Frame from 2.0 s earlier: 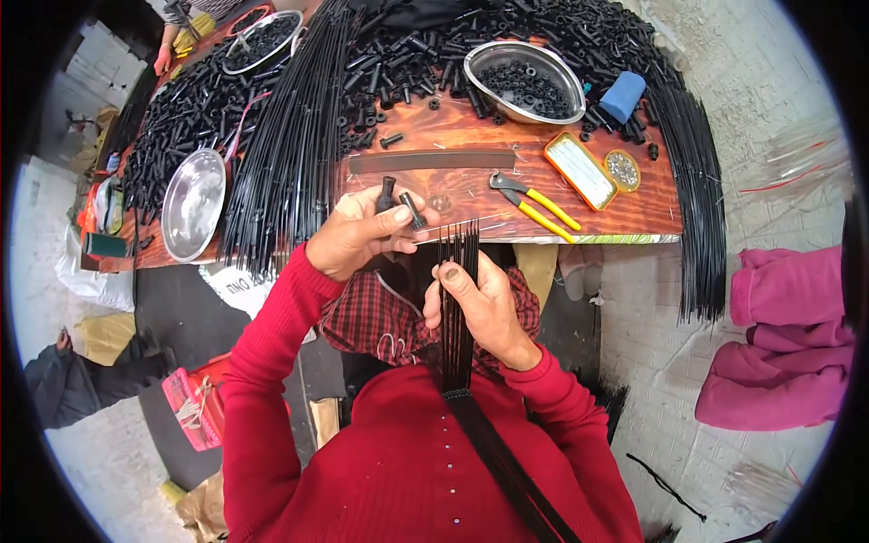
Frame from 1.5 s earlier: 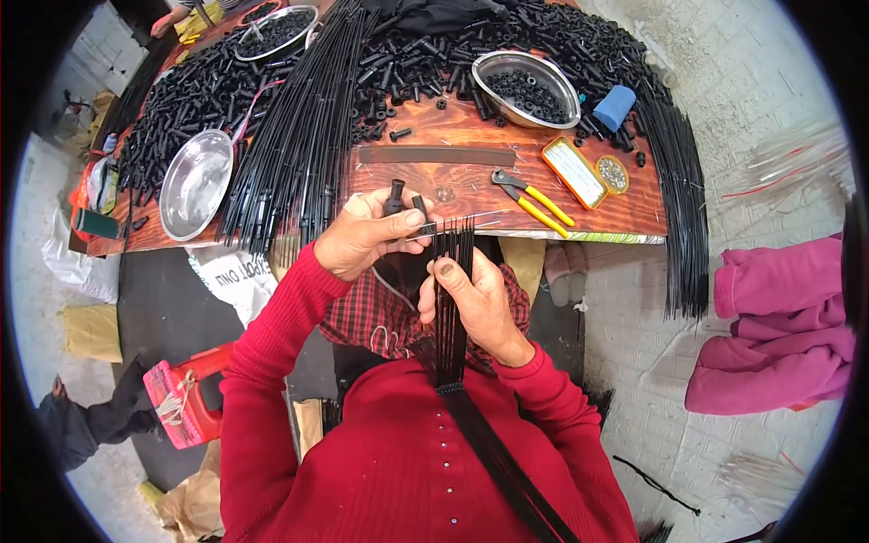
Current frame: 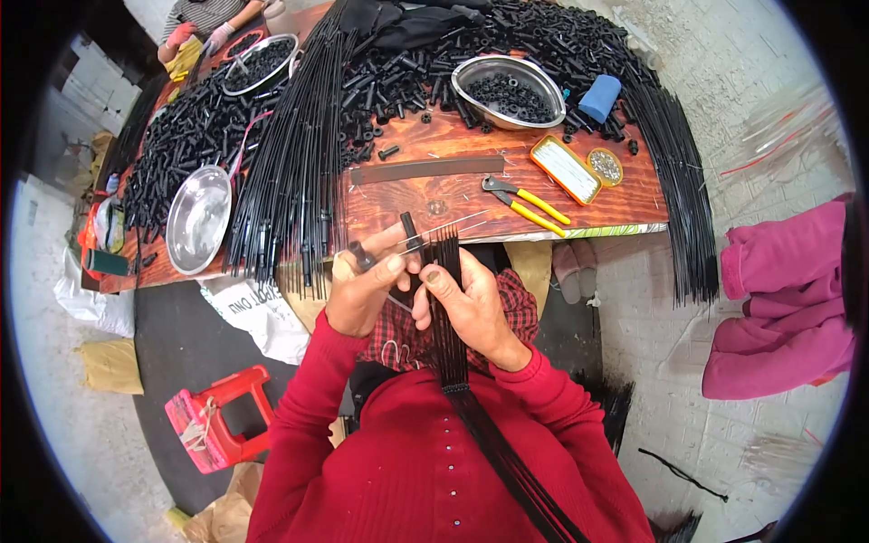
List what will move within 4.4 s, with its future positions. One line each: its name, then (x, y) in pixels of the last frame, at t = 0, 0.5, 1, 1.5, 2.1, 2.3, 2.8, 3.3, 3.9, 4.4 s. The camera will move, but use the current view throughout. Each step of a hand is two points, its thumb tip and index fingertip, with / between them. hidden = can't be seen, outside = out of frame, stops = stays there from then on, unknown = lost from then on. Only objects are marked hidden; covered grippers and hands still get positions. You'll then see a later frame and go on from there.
black plastic umbrella runner: (363, 257) (357, 258) (359, 251) (355, 258) (349, 257) (348, 260) (366, 256) (343, 222) (359, 201) (364, 212)
slim black plastic notch tube: (410, 229) (394, 231) (396, 230) (396, 230) (392, 229) (392, 232) (407, 233) (405, 231) (376, 241) (378, 248)
left hand: (398, 260)/(408, 228) (397, 255)/(400, 227) (392, 250)/(399, 225) (395, 251)/(399, 228) (387, 243)/(395, 226) (385, 251)/(392, 232) (401, 255)/(409, 229) (331, 213)/(354, 188) (351, 192)/(378, 175) (358, 208)/(370, 176)
right hand: (430, 268)/(419, 267) (420, 275)/(412, 277) (418, 267)/(401, 278) (421, 267)/(404, 280) (420, 261)/(398, 281) (421, 262)/(397, 280) (428, 265)/(403, 256) (424, 259)/(401, 249) (399, 266)/(380, 265) (397, 264)/(378, 262)

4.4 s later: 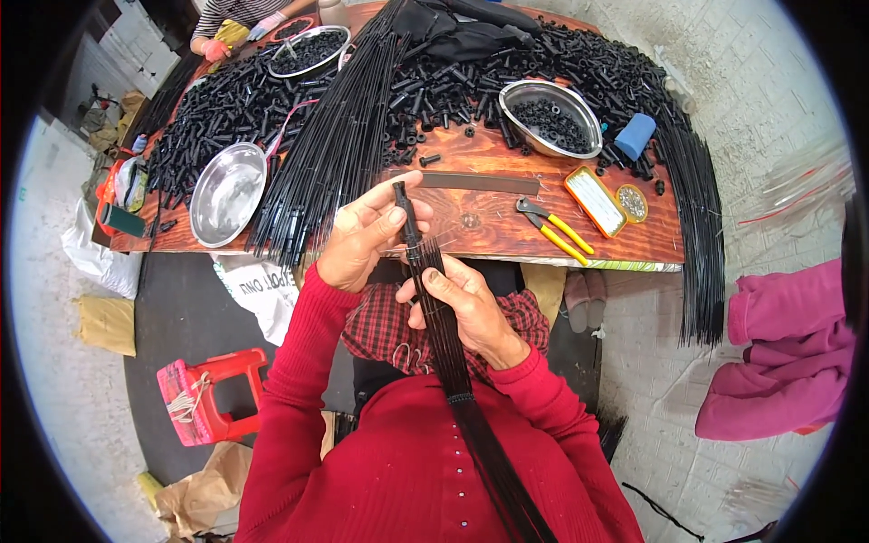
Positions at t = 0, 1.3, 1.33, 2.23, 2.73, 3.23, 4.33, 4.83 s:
bundle of black umbrella ribs: (460, 395) (458, 393) (459, 393) (461, 394) (465, 397) (463, 222) (400, 234) (399, 235)
black plastic umbrella runner: (406, 214) (406, 220) (406, 220) (408, 224) (409, 225) (482, 165) (397, 136) (394, 133)
left hand: (403, 210)/(416, 180) (404, 226)/(416, 189) (404, 226)/(416, 190) (412, 264)/(411, 192) (407, 261)/(421, 204) (401, 286)/(383, 157) (396, 154)/(399, 148) (392, 155)/(395, 151)
right hand: (431, 270)/(411, 265) (435, 269)/(413, 266) (435, 270)/(413, 266) (437, 277)/(415, 271) (439, 273)/(415, 273) (473, 168)/(460, 158) (406, 182)/(411, 148) (416, 190)/(428, 174)

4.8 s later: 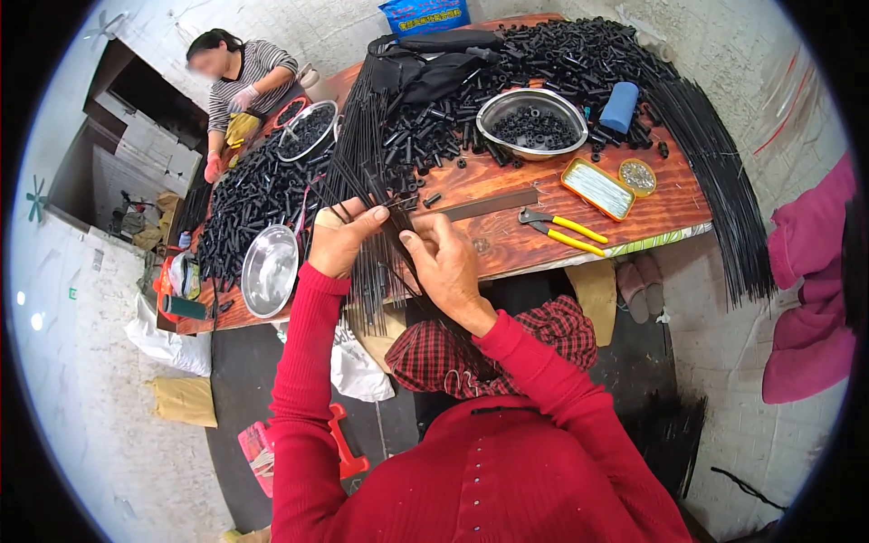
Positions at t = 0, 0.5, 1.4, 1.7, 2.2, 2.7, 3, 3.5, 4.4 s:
left hand: (383, 210)/(387, 206) (381, 221)/(384, 203) (391, 221)/(395, 204) (389, 221)/(394, 202) (387, 225)/(390, 206) (390, 230)/(389, 209) stops
right hand: (411, 234)/(418, 217) (411, 242)/(414, 251) (422, 240)/(437, 252) (421, 242)/(436, 251) (420, 246)/(438, 251) (416, 250)/(435, 256) (421, 245)/(432, 230) (422, 251)/(414, 232) (421, 251)/(411, 235)

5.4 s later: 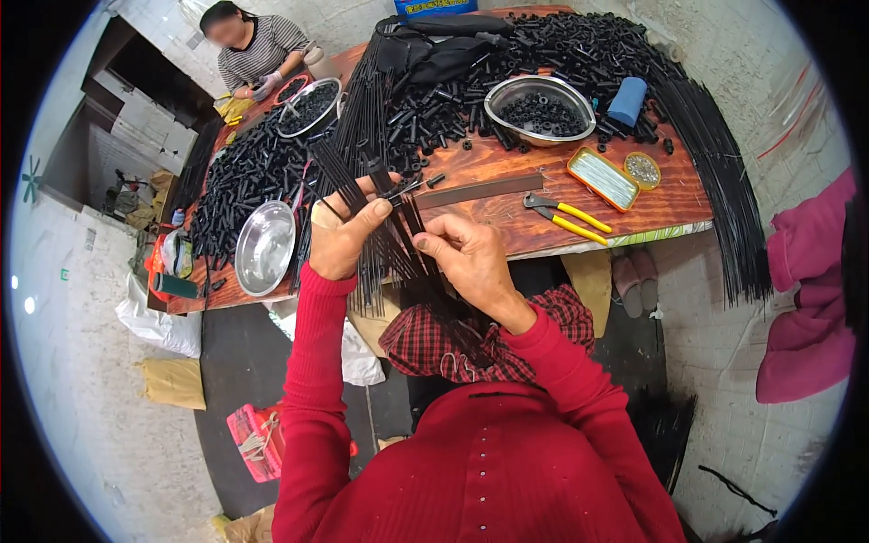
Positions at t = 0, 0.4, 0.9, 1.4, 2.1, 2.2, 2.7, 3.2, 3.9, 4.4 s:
bundle of black umbrella ribs: (411, 267) (411, 268) (410, 273) (414, 273) (414, 271) (412, 272) (410, 274) (403, 282) stops
black plastic umbrella runner: (382, 178) (382, 179) (379, 184) (378, 185) (379, 182) (377, 184) (376, 188) (368, 196) (362, 203) (366, 204)
left hand: (387, 203)/(390, 181) (389, 204)/(390, 183) (388, 212)/(388, 187) (387, 211)/(385, 187) (385, 208)/(384, 184) (384, 210)/(383, 186) (382, 215)/(384, 189) (375, 226)/(378, 203) stops
right hand: (420, 240)/(424, 240) (422, 240)/(426, 235) (408, 230)/(421, 227) (408, 230)/(421, 229) (406, 227)/(419, 236) (405, 226)/(419, 237) (420, 254)/(423, 259) (411, 265)/(421, 268) (410, 270)/(413, 265) (399, 243)/(405, 247)

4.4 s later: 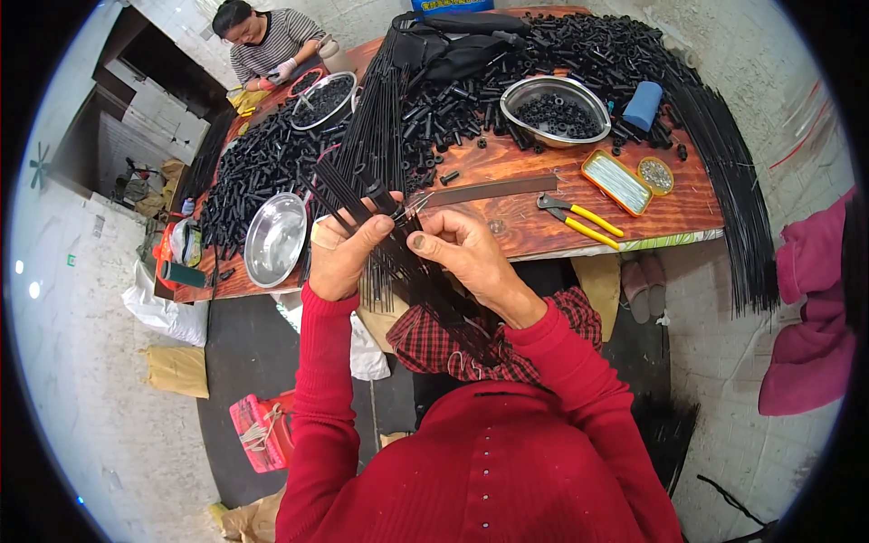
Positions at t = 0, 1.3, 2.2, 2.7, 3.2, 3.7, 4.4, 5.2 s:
bundle of black umbrella ribs: (414, 276) (417, 274) (415, 277) (414, 275) (415, 275) (418, 285) (409, 293) (405, 307)
black plastic umbrella runner: (382, 200) (387, 195) (387, 202) (389, 202) (385, 207) (378, 212) (369, 223) (371, 231)
left hand: (386, 219)/(391, 199) (391, 218)/(398, 200) (317, 216)/(379, 208) (308, 193)/(387, 203) (347, 207)/(378, 206) (375, 234)/(378, 216) (366, 225)/(377, 219) (373, 254)/(382, 241)
right hand: (413, 240)/(419, 244) (417, 239)/(424, 166) (418, 240)/(401, 197) (419, 240)/(402, 196) (414, 241)/(398, 197) (411, 248)/(390, 205) (399, 264)/(406, 198) (402, 273)/(409, 270)

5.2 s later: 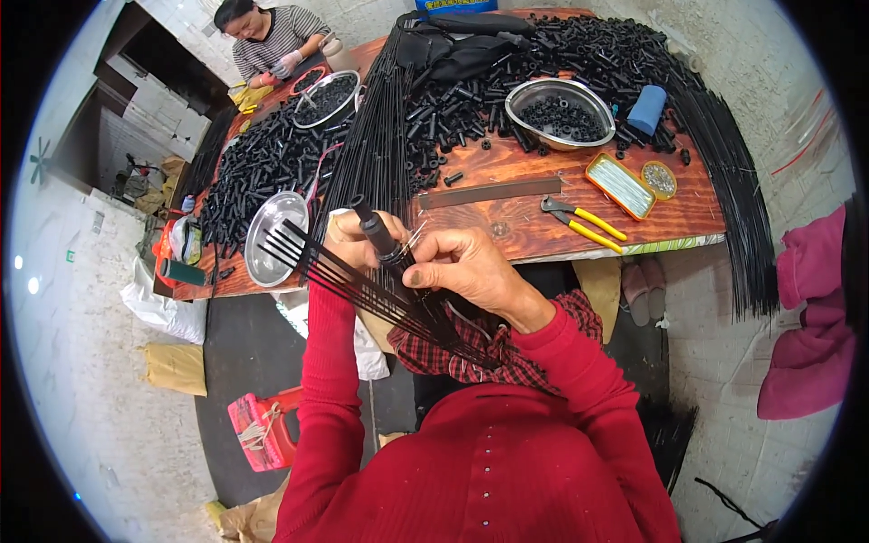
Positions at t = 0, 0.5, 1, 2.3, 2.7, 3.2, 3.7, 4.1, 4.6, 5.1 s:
bundle of black umbrella ribs: (410, 310) (410, 310) (414, 315) (399, 287) stops
black plastic umbrella runner: (376, 232) (371, 240) (375, 238) (345, 206) (347, 197) (344, 211) (352, 213) (357, 208) (360, 208) (368, 201)
left hand: (378, 256)/(387, 242) (390, 256)/(388, 249) (380, 270)/(395, 257) (368, 233)/(367, 199) (365, 222)/(363, 192) (361, 239)/(360, 205) (368, 244)/(366, 205) (376, 241)/(373, 206) stops
right hand: (407, 275)/(415, 272) (406, 278)/(401, 268) (406, 290)/(400, 282) (380, 244)/(380, 233) (387, 245)/(392, 240) (384, 250)/(388, 253) (394, 251)/(396, 255) (396, 251)/(400, 249) stops

